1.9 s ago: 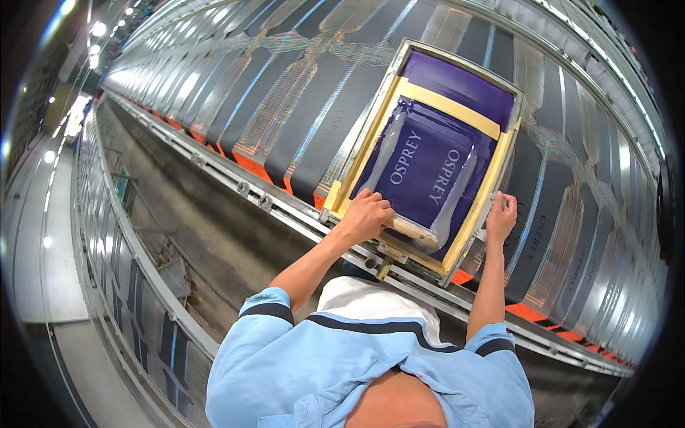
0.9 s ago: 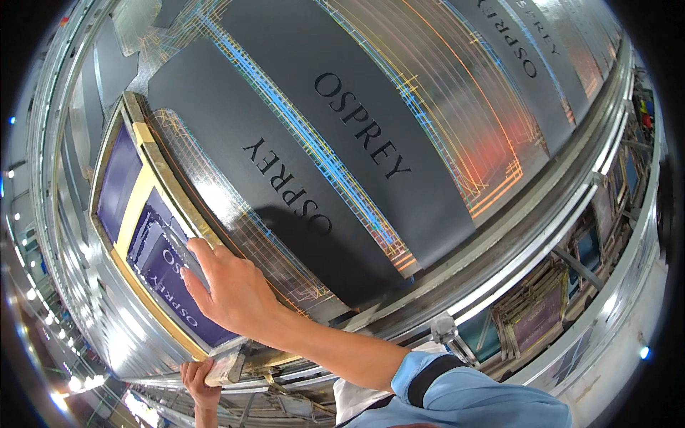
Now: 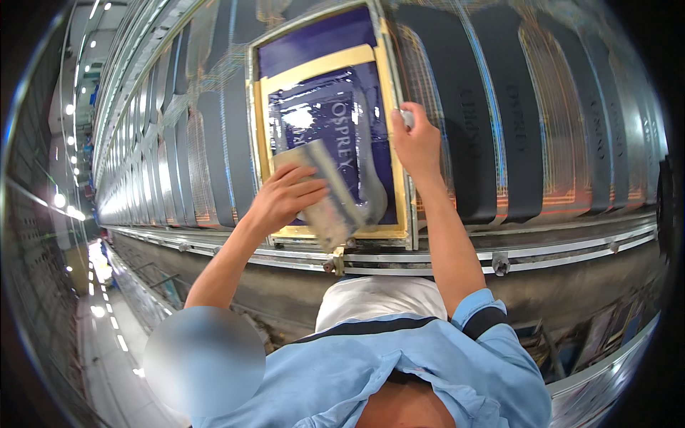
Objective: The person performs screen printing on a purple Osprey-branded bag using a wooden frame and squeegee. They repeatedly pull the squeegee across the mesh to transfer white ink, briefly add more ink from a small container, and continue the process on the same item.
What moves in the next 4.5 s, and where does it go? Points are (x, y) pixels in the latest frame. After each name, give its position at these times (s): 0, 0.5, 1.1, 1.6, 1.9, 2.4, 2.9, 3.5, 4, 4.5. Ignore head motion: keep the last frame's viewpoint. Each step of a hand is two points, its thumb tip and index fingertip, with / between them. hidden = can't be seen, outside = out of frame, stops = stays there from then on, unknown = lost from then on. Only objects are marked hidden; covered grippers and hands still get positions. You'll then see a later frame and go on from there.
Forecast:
purple printing screen with taped frame: (324, 126) (342, 127) (340, 128) (329, 123) stops
wooden-handled squeegee: (319, 195) (328, 182) (283, 160) (318, 107) (319, 81) (319, 92) (337, 202) (321, 72) (334, 200) (327, 117)
left hand: (304, 202)/(323, 191) (323, 183)/(329, 180) (292, 188)/(285, 191) (305, 120)/(302, 109) (304, 97)/(298, 87) (305, 110)/(295, 103) (312, 206)/(307, 201) (303, 87)/(296, 78) (309, 197)/(302, 196) (309, 134)/(297, 127)
right hand: (394, 113)/(402, 108) (410, 102)/(416, 99) (411, 106)/(416, 104) (343, 106)/(351, 83) (339, 85)/(343, 69) (345, 97)/(345, 84) (366, 202)/(358, 188) (345, 77)/(352, 64) (365, 197)/(359, 182) (353, 123)/(355, 111)

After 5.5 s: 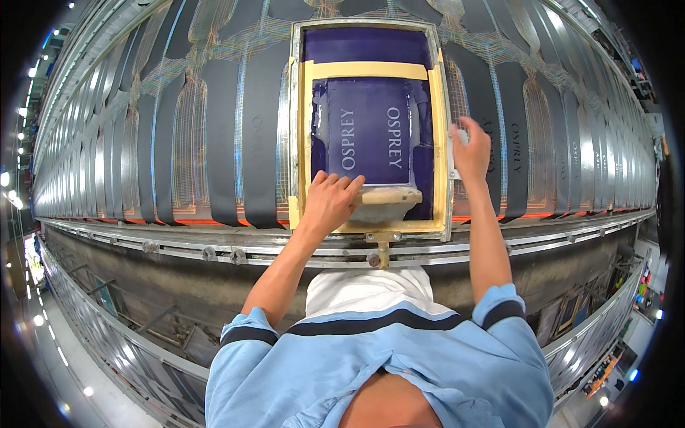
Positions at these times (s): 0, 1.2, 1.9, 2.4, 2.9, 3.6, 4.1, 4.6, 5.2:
purple printing screen with taped frame: (370, 125) (257, 134) (252, 132) (252, 132) (252, 132) (252, 132) (252, 132) (252, 132) (271, 133)
wooden-handled squeegee: (381, 198) (244, 220) (244, 95) (246, 203) (247, 87) (248, 200) (248, 85) (247, 178) (243, 203)
left hand: (348, 201)/(355, 190) (225, 222)/(228, 213) (231, 108)/(224, 101) (228, 206)/(230, 197) (231, 101)/(226, 94) (228, 205)/(228, 197) (233, 99)/(232, 87) (232, 187)/(229, 179) (225, 208)/(225, 198)
right hand: (444, 135)/(452, 133) (327, 123)/(334, 127) (261, 102)/(265, 90) (267, 204)/(262, 192) (265, 96)/(268, 84) (268, 205)/(265, 191) (264, 93)/(273, 82) (263, 183)/(262, 172) (336, 113)/(343, 118)

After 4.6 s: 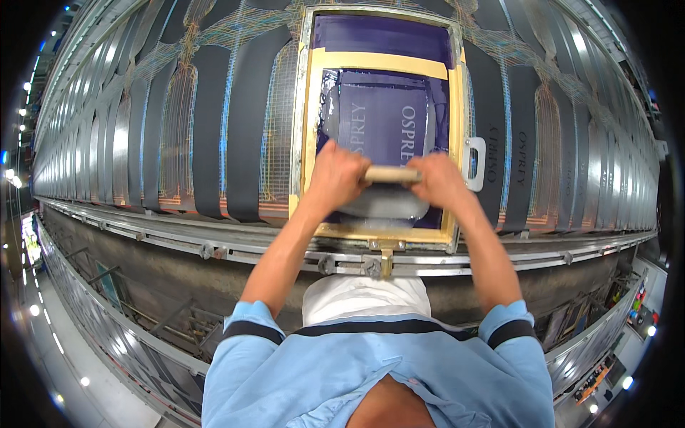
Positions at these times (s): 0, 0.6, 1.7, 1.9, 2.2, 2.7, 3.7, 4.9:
purple printing screen with taped frame: (382, 122) (384, 123) (257, 120) (244, 123) stops
wooden-handled squeegee: (390, 175) (386, 204) (229, 153) (232, 114) (236, 76) (232, 201) (228, 199) (236, 178)
left hand: (364, 183)/(363, 172) (352, 208)/(360, 197) (212, 159)/(214, 151) (214, 126)/(213, 112) (221, 86)/(221, 76) (215, 206)/(216, 197) (214, 203)/(210, 196) (220, 183)/(215, 177)
right hand: (410, 184)/(412, 171) (484, 125)/(484, 131) (310, 114)/(320, 111) (248, 109)/(258, 93) (251, 81)/(257, 69) (251, 208)/(248, 193) (252, 210)/(246, 195) (256, 185)/(254, 173)

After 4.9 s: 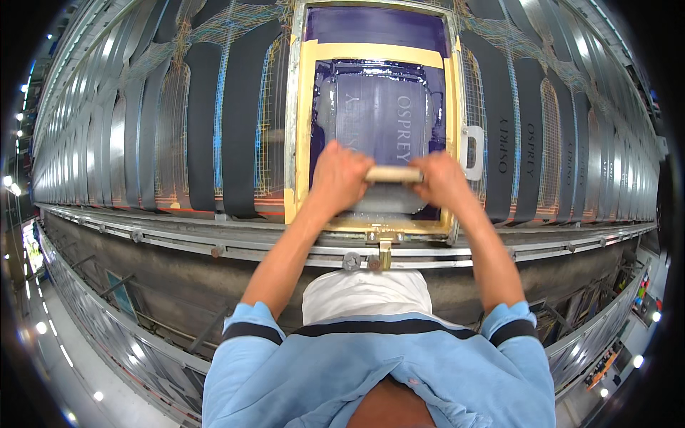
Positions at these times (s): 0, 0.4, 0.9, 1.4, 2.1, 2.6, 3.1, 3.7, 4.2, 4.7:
purple printing screen with taped frame: (377, 116) (376, 117) (291, 109) (248, 117) stops
wooden-handled squeegee: (391, 175) (389, 202) (284, 196) (229, 223) (228, 69) (227, 191) (233, 67) (226, 197) (234, 70) (234, 148)
left hand: (366, 180)/(364, 172) (357, 208)/(364, 193) (260, 204)/(265, 189) (212, 227)/(215, 218) (215, 81)/(212, 72) (212, 198)/(211, 185) (218, 82)/(220, 66) (212, 201)/(211, 190) (219, 85)/(220, 68) (219, 157)/(214, 149)
right hand: (414, 183)/(414, 170) (477, 122)/(478, 125) (382, 106)/(387, 110) (314, 106)/(324, 111) (238, 75)/(249, 64) (248, 194)/(243, 179) (248, 76)/(257, 63) (246, 201)/(242, 188) (252, 76)/(256, 63) (247, 156)/(250, 140)

